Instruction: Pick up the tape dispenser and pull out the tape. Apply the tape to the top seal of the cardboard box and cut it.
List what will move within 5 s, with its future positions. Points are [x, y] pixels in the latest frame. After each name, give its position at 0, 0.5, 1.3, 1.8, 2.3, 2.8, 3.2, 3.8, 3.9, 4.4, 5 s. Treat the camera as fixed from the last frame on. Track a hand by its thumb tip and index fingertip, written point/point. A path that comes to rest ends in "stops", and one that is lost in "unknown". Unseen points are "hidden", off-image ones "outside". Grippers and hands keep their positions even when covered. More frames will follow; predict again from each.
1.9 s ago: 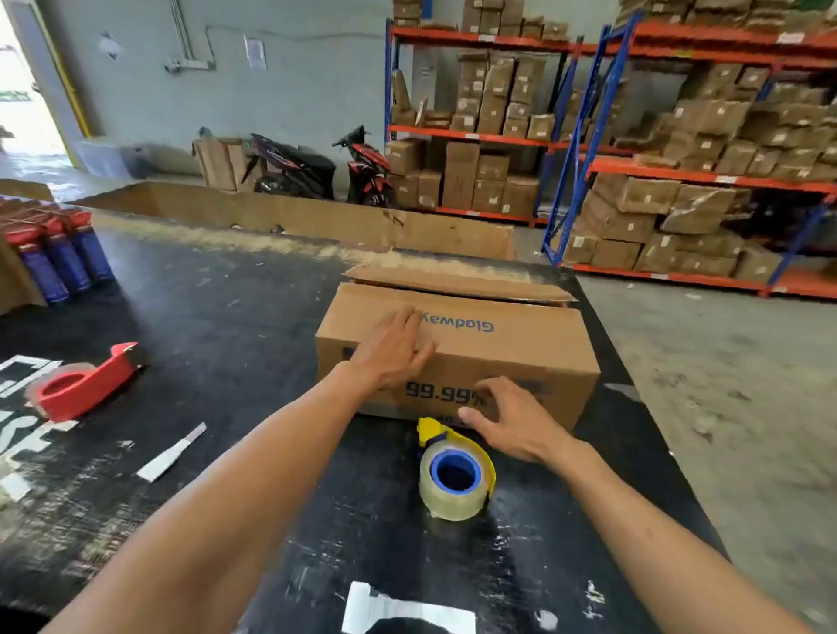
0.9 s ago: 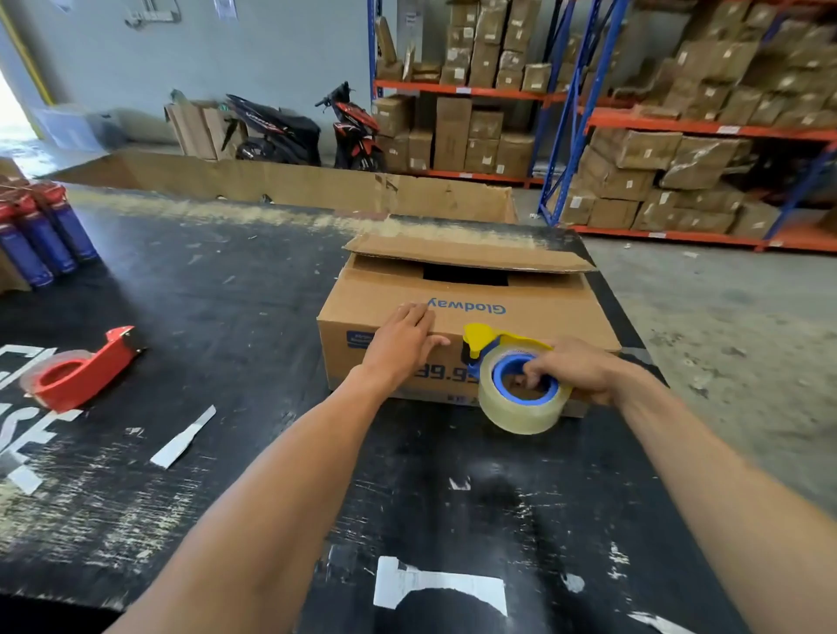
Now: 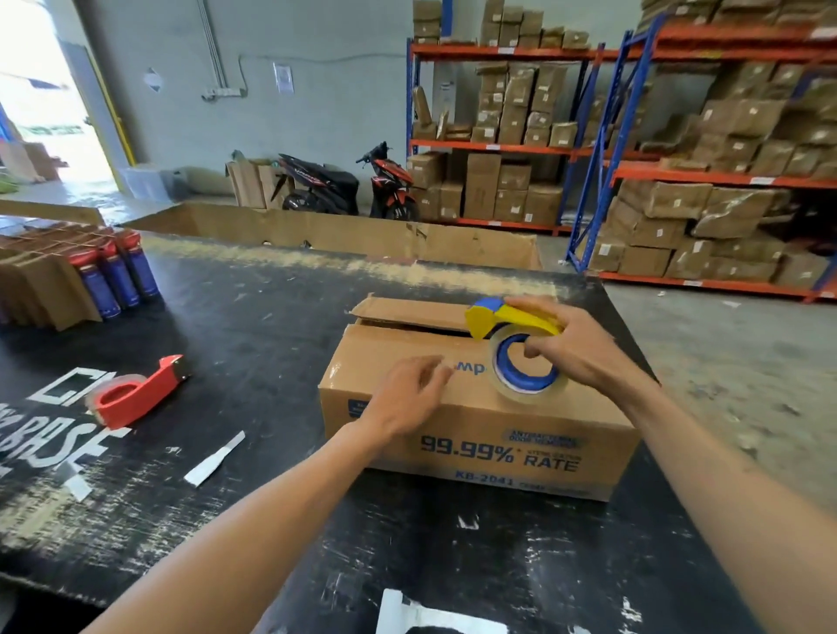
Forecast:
yellow and blue tape dispenser: [521, 345] [500, 320] [457, 289] [438, 306] [424, 310] [424, 314] [424, 313] [460, 308] [480, 308] [479, 310] [528, 314]
left hand: [453, 360]/[446, 367] [441, 268]/[451, 293] [372, 279]/[371, 264] [367, 306]/[362, 300] [357, 321]/[344, 312] [354, 317]/[341, 281] [377, 337]/[365, 314] [380, 339]/[368, 318] [381, 338]/[369, 319] [423, 340]/[412, 313] [428, 351]/[414, 316]
right hand: [526, 349]/[502, 298] [510, 341]/[496, 286] [467, 303]/[457, 257] [439, 311]/[424, 281] [417, 307]/[392, 292] [408, 313]/[388, 298] [400, 309]/[386, 298] [446, 306]/[426, 296] [468, 308]/[446, 293] [462, 309]/[441, 294] [518, 312]/[496, 300]

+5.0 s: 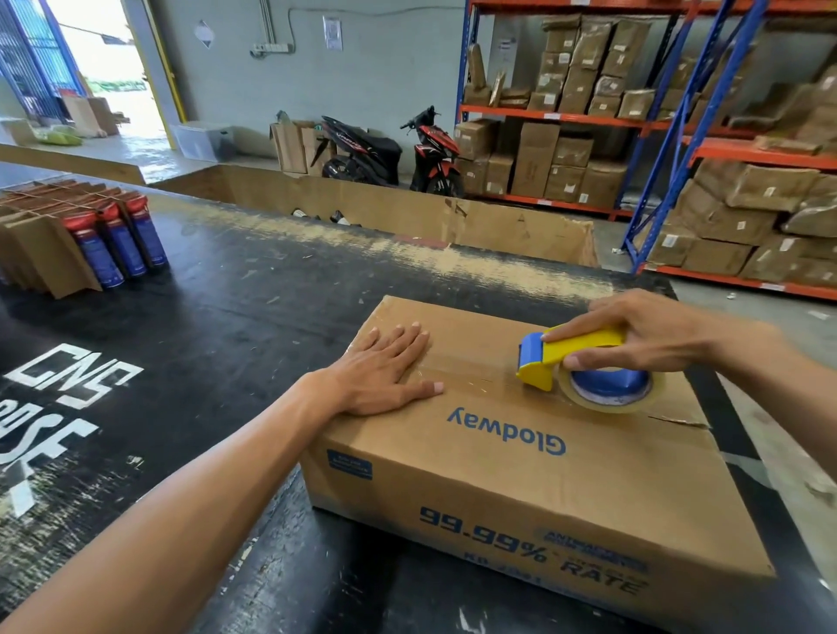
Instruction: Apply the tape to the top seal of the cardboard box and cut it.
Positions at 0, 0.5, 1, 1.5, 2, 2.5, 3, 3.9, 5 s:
yellow and blue tape dispenser: [591, 366] [588, 370] [615, 380] [688, 391] [682, 396] [699, 402] [811, 443] outside outside
left hand: [439, 384]/[428, 329] [525, 419]/[498, 345] [523, 423]/[500, 350] [569, 431]/[538, 346] [599, 445]/[571, 369] [595, 446]/[572, 366] [601, 449]/[583, 372] [697, 472]/[669, 392] [774, 517]/[715, 401]
right hand: [573, 353]/[541, 328] [560, 360]/[530, 341] [592, 366]/[555, 343] [656, 388]/[627, 360] [639, 390]/[615, 356] [659, 391]/[627, 356] [787, 433]/[736, 387] outside/[802, 418] outside/[770, 424]

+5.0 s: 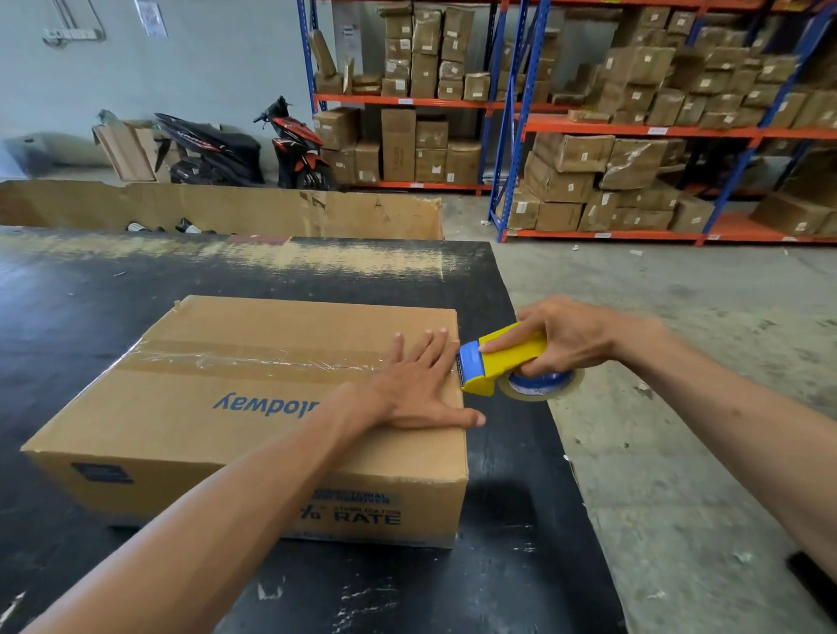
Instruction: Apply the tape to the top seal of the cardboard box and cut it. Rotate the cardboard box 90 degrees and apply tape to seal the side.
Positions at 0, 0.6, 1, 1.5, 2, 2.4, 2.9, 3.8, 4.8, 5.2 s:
yellow and blue tape dispenser: [522, 365] [507, 362] [537, 355] [573, 384] [538, 366] [466, 364] [370, 361] [298, 349] [253, 373] [260, 370]
Glodway cardboard box: [280, 416] [280, 416] [280, 416] [278, 397] [291, 381] [281, 382] [265, 376] [261, 395] stops
left hand: [483, 416]/[457, 336] [476, 410]/[468, 341] [468, 413]/[455, 336] [463, 397]/[470, 356] [423, 405]/[428, 340] [368, 424]/[378, 356] [338, 439]/[348, 365] [200, 305]/[263, 341] [194, 336]/[215, 330] [197, 338]/[205, 319]
right hand: [514, 367]/[474, 344] [494, 354]/[493, 345] [534, 367]/[491, 338] [560, 390]/[536, 345] [524, 373]/[506, 323] [452, 357]/[445, 309] [357, 352]/[349, 303] [293, 364]/[290, 285] [254, 403]/[248, 330] [258, 399]/[253, 329]

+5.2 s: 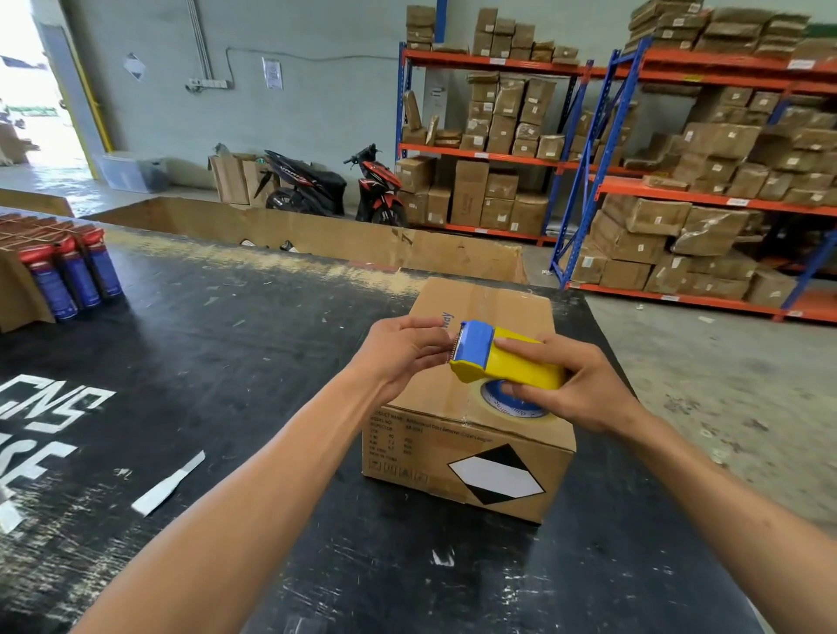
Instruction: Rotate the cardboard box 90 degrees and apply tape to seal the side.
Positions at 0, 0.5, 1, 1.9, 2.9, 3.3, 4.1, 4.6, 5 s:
yellow and blue tape dispenser: [507, 367] [522, 408] [492, 418] [479, 415] [552, 428] [557, 427] [639, 456] [636, 478] [658, 449]
left hand: [451, 338]/[446, 325] [359, 379]/[357, 354] [361, 393]/[358, 369] [422, 415]/[432, 377] [501, 439]/[504, 380] [503, 440]/[510, 389] [509, 438]/[509, 395] [584, 443]/[560, 397] [575, 428]/[562, 387]
right hand: [510, 388]/[500, 336] [515, 421]/[492, 375] [478, 429]/[451, 388] [466, 431]/[441, 395] [548, 449]/[512, 414] [556, 448]/[516, 412] [657, 502]/[619, 453] [667, 528]/[633, 492] [668, 484]/[632, 448]

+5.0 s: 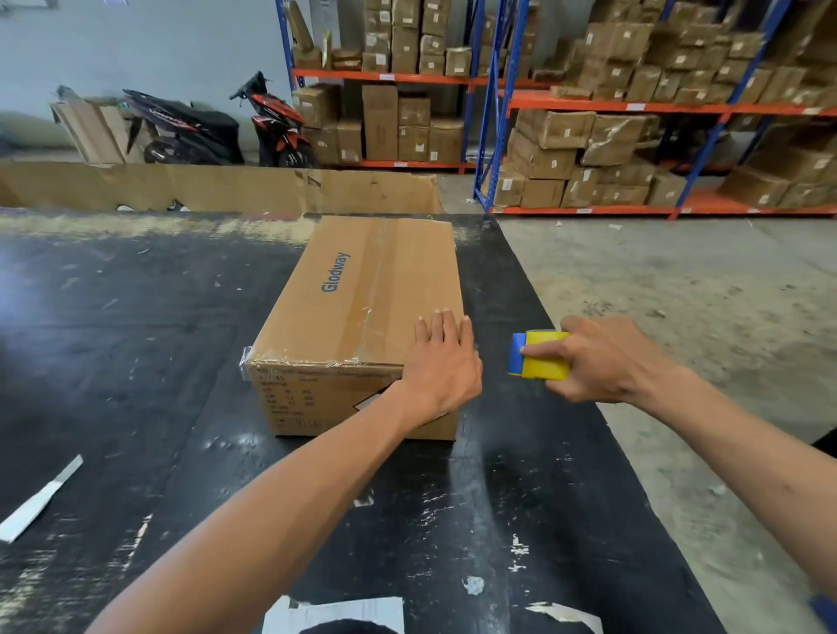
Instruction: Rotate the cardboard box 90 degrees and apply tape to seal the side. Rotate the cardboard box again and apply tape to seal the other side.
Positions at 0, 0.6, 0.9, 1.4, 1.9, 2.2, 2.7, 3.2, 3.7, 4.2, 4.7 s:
yellow and blue tape dispenser: [544, 356] [472, 305] [480, 314] [500, 314] [508, 286] [515, 281] [497, 307] [472, 316] [471, 324] [466, 333] [428, 320]
Glodway cardboard box: [364, 324] [336, 318] [341, 331] [340, 330] [311, 332] [306, 335] [342, 316] [354, 319] [362, 316] [372, 326] [372, 326]
left hand: [472, 351]/[458, 313] [375, 341]/[351, 306] [309, 369]/[307, 321] [428, 345]/[400, 291] [343, 359]/[362, 321] [469, 321]/[408, 295] [401, 360]/[401, 308] [408, 360]/[404, 304] [375, 369]/[394, 314] [383, 374]/[404, 319] [320, 303]/[347, 316]
right hand: [553, 386]/[522, 359] [456, 317]/[443, 283] [458, 313]/[451, 279] [474, 307]/[475, 274] [490, 271]/[495, 239] [495, 263]/[503, 232] [475, 291]/[480, 261] [453, 306]/[452, 271] [448, 318]/[443, 280] [441, 327]/[433, 286] [424, 336]/[421, 282]

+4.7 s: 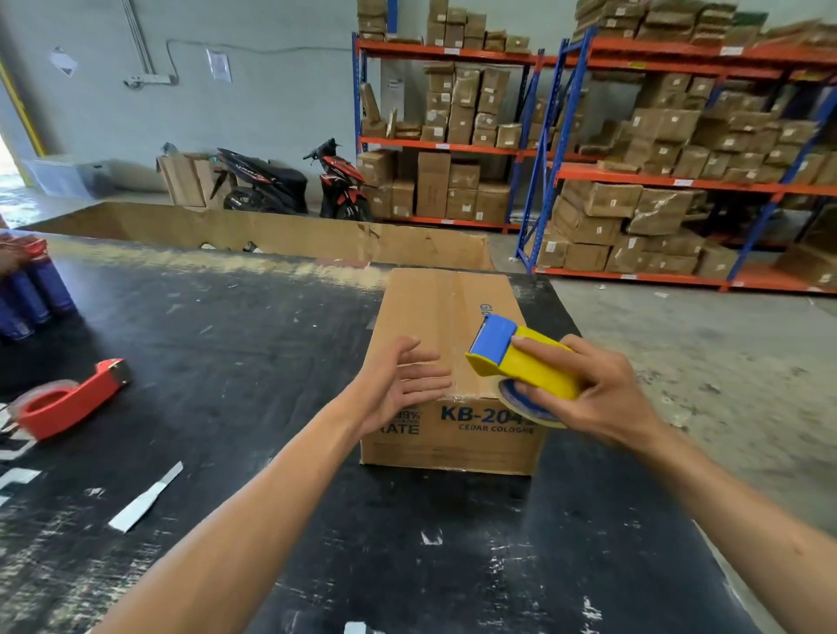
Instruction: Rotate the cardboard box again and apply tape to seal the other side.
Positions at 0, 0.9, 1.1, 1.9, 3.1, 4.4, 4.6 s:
yellow and blue tape dispenser: [526, 369] [456, 376] [468, 383] [443, 389] [468, 388] [539, 384] [563, 391]
left hand: [421, 345]/[438, 358] [379, 363]/[371, 345] [354, 379]/[341, 362] [355, 386]/[335, 366] [398, 389]/[393, 356] [441, 395]/[445, 354] [442, 395]/[446, 355]
right hand: [522, 382]/[521, 334] [451, 400]/[435, 353] [464, 407]/[441, 366] [437, 407]/[413, 375] [464, 411]/[438, 376] [543, 410]/[510, 381] [590, 433]/[547, 395]

